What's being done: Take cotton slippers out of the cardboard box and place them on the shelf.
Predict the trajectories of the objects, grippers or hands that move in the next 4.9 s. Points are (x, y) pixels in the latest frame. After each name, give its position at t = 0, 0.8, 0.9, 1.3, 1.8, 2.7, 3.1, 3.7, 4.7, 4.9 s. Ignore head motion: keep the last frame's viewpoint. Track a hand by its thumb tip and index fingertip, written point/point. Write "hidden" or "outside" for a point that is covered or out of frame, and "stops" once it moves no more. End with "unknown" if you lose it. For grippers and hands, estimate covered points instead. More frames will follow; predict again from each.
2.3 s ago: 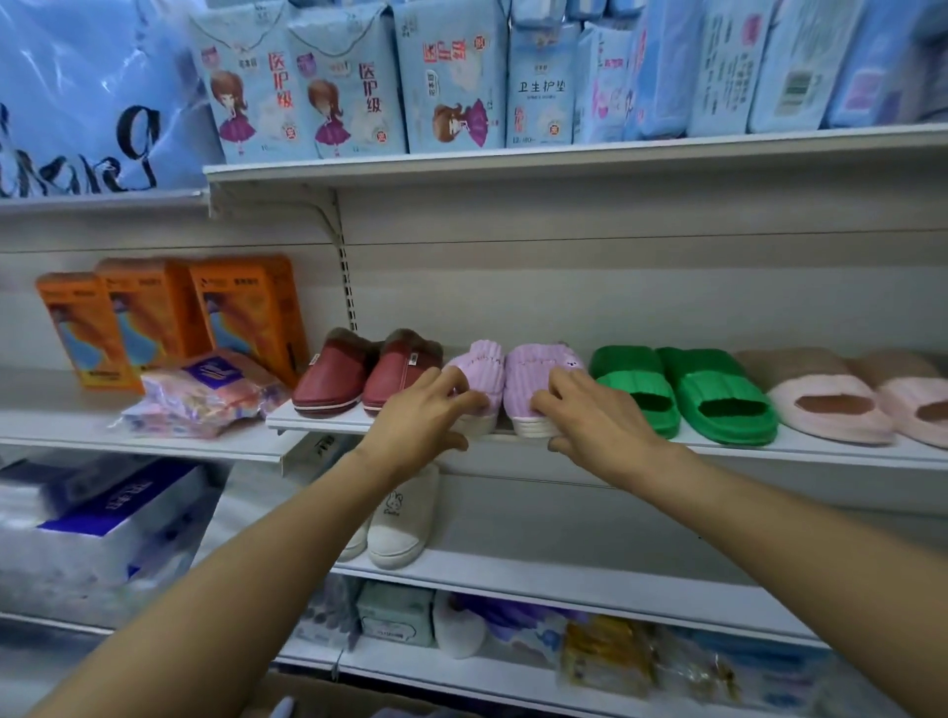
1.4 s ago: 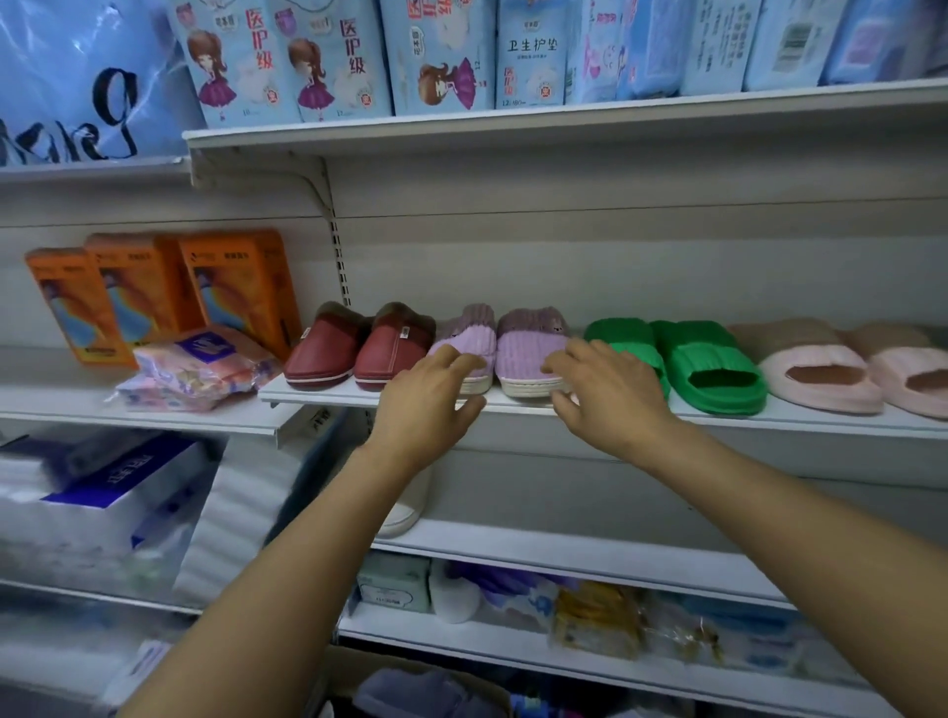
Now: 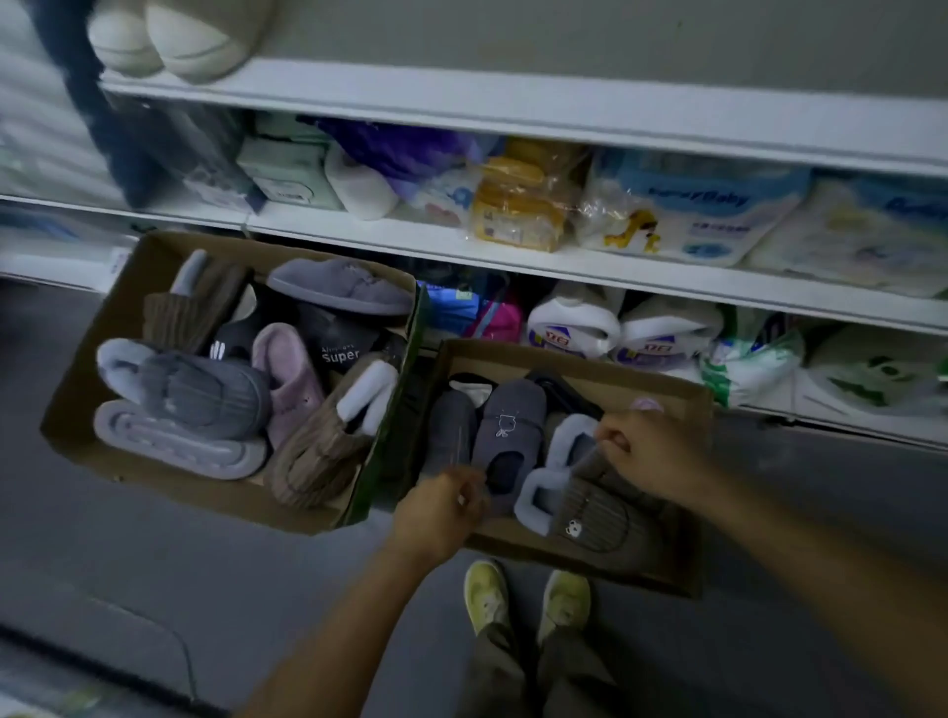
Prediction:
brown fur-lined bear slipper: (610, 462) (613, 462) (614, 465) (619, 456) (572, 435) (573, 443) (578, 461) (608, 465) outside outside
brown fur-lined bear slipper: (592, 521) (590, 519) (589, 520) (611, 528) (651, 504) (638, 471) (646, 479) hidden outside outside
left hand: (484, 491)/(483, 483) (594, 428)/(598, 409) (595, 432)/(600, 411) (583, 419)/(581, 413) (528, 443)/(528, 440) (544, 453)/(539, 444) (552, 478)/(547, 470) (574, 388)/(571, 388) outside outside
right hand: (605, 435)/(601, 442) (629, 536)/(644, 516) (627, 540)/(640, 523) (657, 537)/(662, 523) (698, 489)/(691, 468) (575, 471)/(592, 464) (595, 492)/(609, 479) unknown

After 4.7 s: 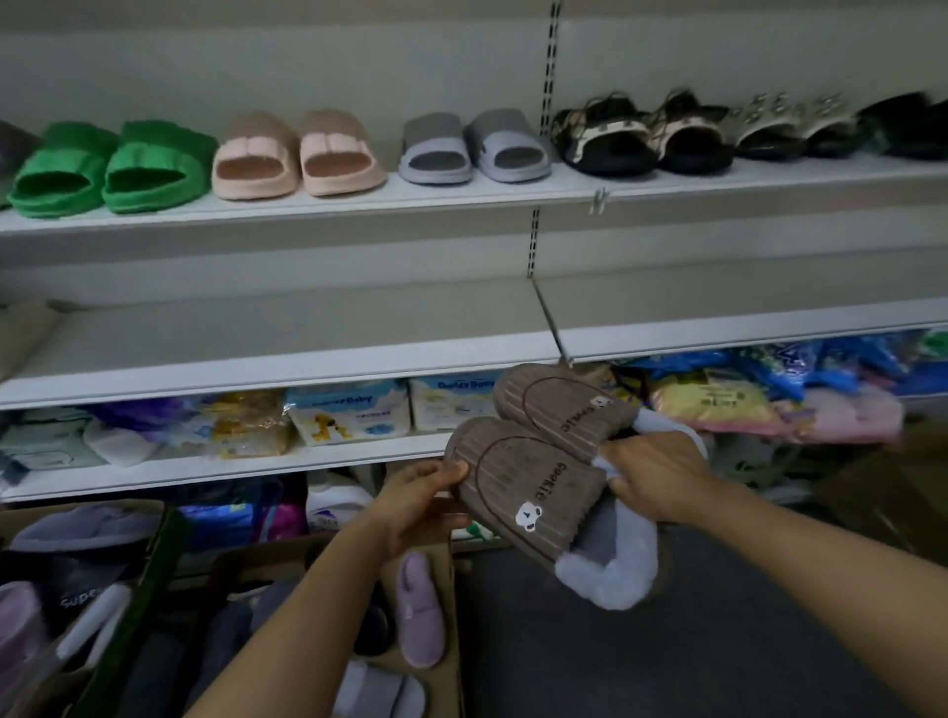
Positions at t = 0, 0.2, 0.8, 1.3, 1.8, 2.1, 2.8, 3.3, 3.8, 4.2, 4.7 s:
brown fur-lined bear slipper: (545, 503) (599, 484) (590, 361) (570, 344) (568, 345) (605, 324) (597, 308) (594, 298) (594, 298) hidden hidden
brown fur-lined bear slipper: (582, 415) (614, 391) (554, 305) (527, 302) (535, 307) (531, 327) (537, 319) (530, 306) (530, 306) (530, 306) hidden
left hand: (468, 470)/(472, 477) (498, 430)/(503, 434) (508, 317)/(498, 306) (493, 313)/(484, 305) (564, 283)/(558, 286) (547, 282)/(551, 285) (541, 273)/(540, 274) (543, 315)/(538, 310) (492, 512)/(486, 507) (347, 632)/(347, 628) (169, 698)/(173, 707)
right hand: (605, 467)/(600, 461) (650, 431)/(639, 431) (604, 316)/(600, 316) (563, 277)/(555, 273) (585, 312)/(594, 317) (597, 278)/(593, 282) (585, 267)/(581, 273) (610, 320)/(600, 312) (543, 470)/(530, 459) (408, 548)/(406, 548) (293, 638)/(293, 646)

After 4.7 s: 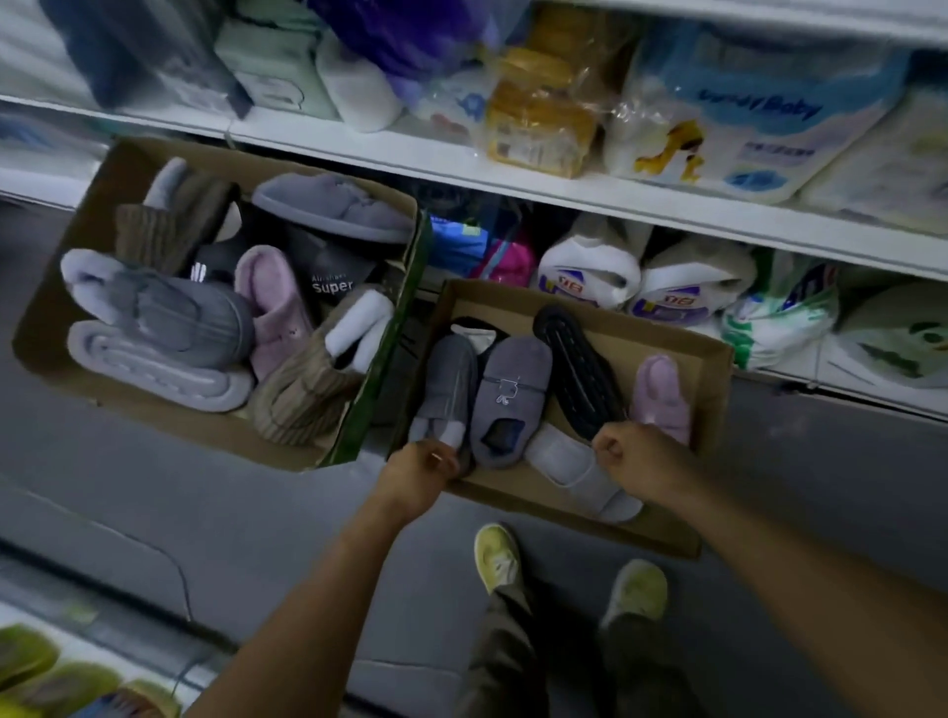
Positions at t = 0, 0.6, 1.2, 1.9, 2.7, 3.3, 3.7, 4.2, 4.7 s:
gray ribbed fur-lined slipper: (444, 397) (447, 397) (452, 421) (482, 368) (337, 296) (346, 287) (304, 311) (298, 300) (296, 273)
gray ribbed fur-lined slipper: (163, 311) (163, 311) (163, 311) (163, 311) (196, 319) (203, 320) (216, 315) (220, 317) (192, 295)
left hand: (456, 453)/(461, 464) (451, 459)/(440, 443) (469, 452)/(469, 442) (362, 362)/(380, 362) (109, 308)/(103, 294) (121, 292)/(129, 290) (150, 280)/(177, 270) (162, 291)/(193, 276) (120, 243)/(125, 241)
right hand: (601, 449)/(596, 455) (548, 454)/(548, 460) (515, 430)/(523, 440) (518, 366)/(504, 363) (329, 266)/(329, 269) (331, 249)/(323, 237) (256, 235)/(247, 229) (247, 258)/(255, 266) (238, 226)/(234, 229)

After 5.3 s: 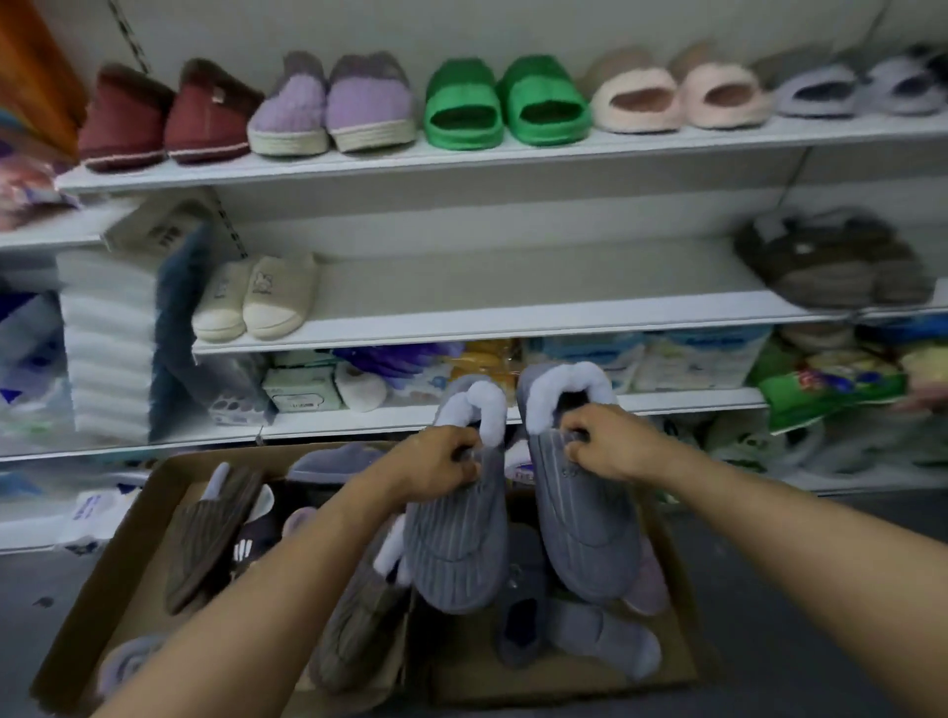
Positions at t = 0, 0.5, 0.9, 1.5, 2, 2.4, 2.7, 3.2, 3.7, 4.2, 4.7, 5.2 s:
gray ribbed fur-lined slipper: (581, 481) (855, 495) (870, 433) (789, 328) (731, 301) (727, 286) (721, 280) (716, 268) (725, 273) (725, 273) (725, 273) hidden
gray ribbed fur-lined slipper: (461, 499) (762, 506) (767, 420) (704, 321) (664, 297) (673, 282) (665, 278) (663, 265) (665, 276) (665, 276) (665, 276) hidden
left hand: (477, 466)/(474, 463) (792, 462)/(780, 462) (796, 378)/(795, 380) (728, 285)/(728, 279) (694, 257)/(684, 257) (722, 337)/(703, 257) (698, 336)/(702, 259) (707, 307)/(693, 243) (684, 315)/(666, 286) (606, 472)/(584, 447) (550, 610)/(542, 604) (523, 605)/(524, 605)
right hand: (569, 447)/(577, 452) (905, 458)/(936, 467) (932, 383)/(939, 386) (808, 271)/(816, 271) (740, 246)/(729, 243) (759, 337)/(739, 262) (754, 331)/(733, 264) (740, 308)/(729, 259) (756, 314)/(746, 289) (719, 440)/(701, 421) (636, 565)/(625, 554) (586, 608)/(582, 595)

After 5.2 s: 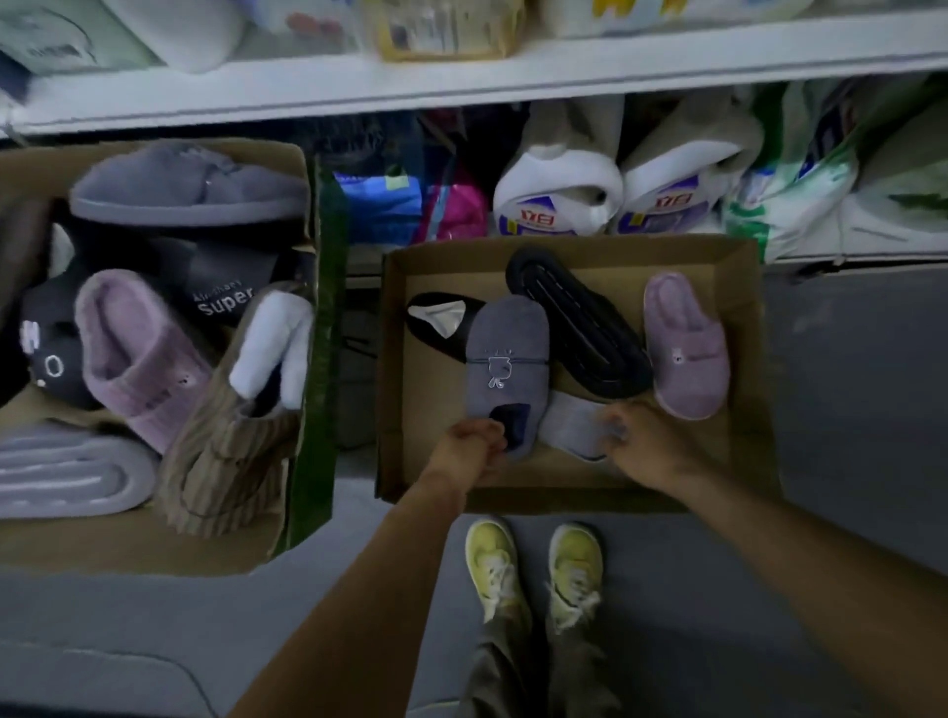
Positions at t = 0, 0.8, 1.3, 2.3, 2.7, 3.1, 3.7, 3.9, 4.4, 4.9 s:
purple-gray plush rabbit slipper: (507, 373) (517, 387) (416, 323) (211, 336) (215, 354) (227, 353) (232, 349) (236, 351) (231, 348) (261, 355)
purple-gray plush rabbit slipper: (190, 187) (190, 187) (190, 187) (166, 188) (203, 202) (199, 203) (217, 259) (233, 216) (174, 275) (158, 239)
left hand: (498, 432)/(501, 428) (512, 402)/(509, 415) (323, 402)/(334, 413) outside/(16, 323) outside outside/(9, 331) outside/(5, 339) outside/(7, 340) outside outside
right hand: (601, 437)/(599, 412) (624, 400)/(615, 388) (561, 400)/(549, 421) (148, 170)/(139, 148) (176, 204)/(180, 173) (72, 154)/(109, 168) (138, 235)/(162, 234) (131, 184)/(175, 188) (76, 290)/(111, 292) (81, 282)/(84, 284)

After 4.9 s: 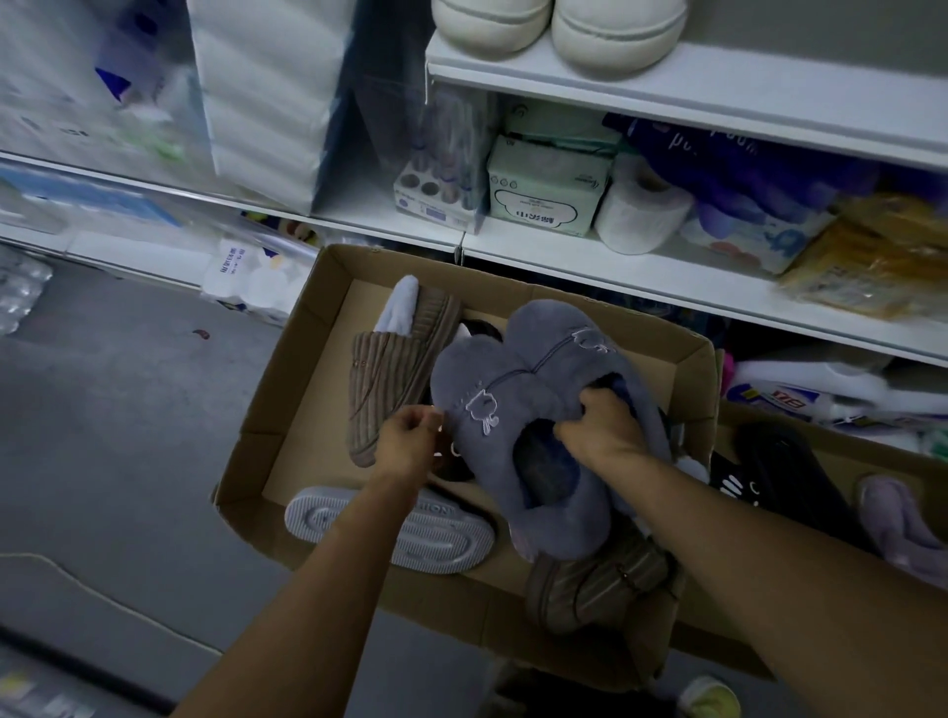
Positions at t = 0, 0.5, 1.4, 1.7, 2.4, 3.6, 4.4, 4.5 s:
purple-gray plush rabbit slipper: (518, 444) (614, 497) (652, 493) outside hidden hidden hidden hidden
purple-gray plush rabbit slipper: (590, 382) (535, 434) (585, 442) outside hidden hidden hidden hidden
left hand: (437, 412)/(441, 418) (500, 416)/(503, 405) (568, 419)/(567, 407) (827, 502)/(790, 473) unknown
right hand: (556, 413)/(559, 415) (596, 417)/(583, 420) (645, 474)/(665, 494) outside unknown

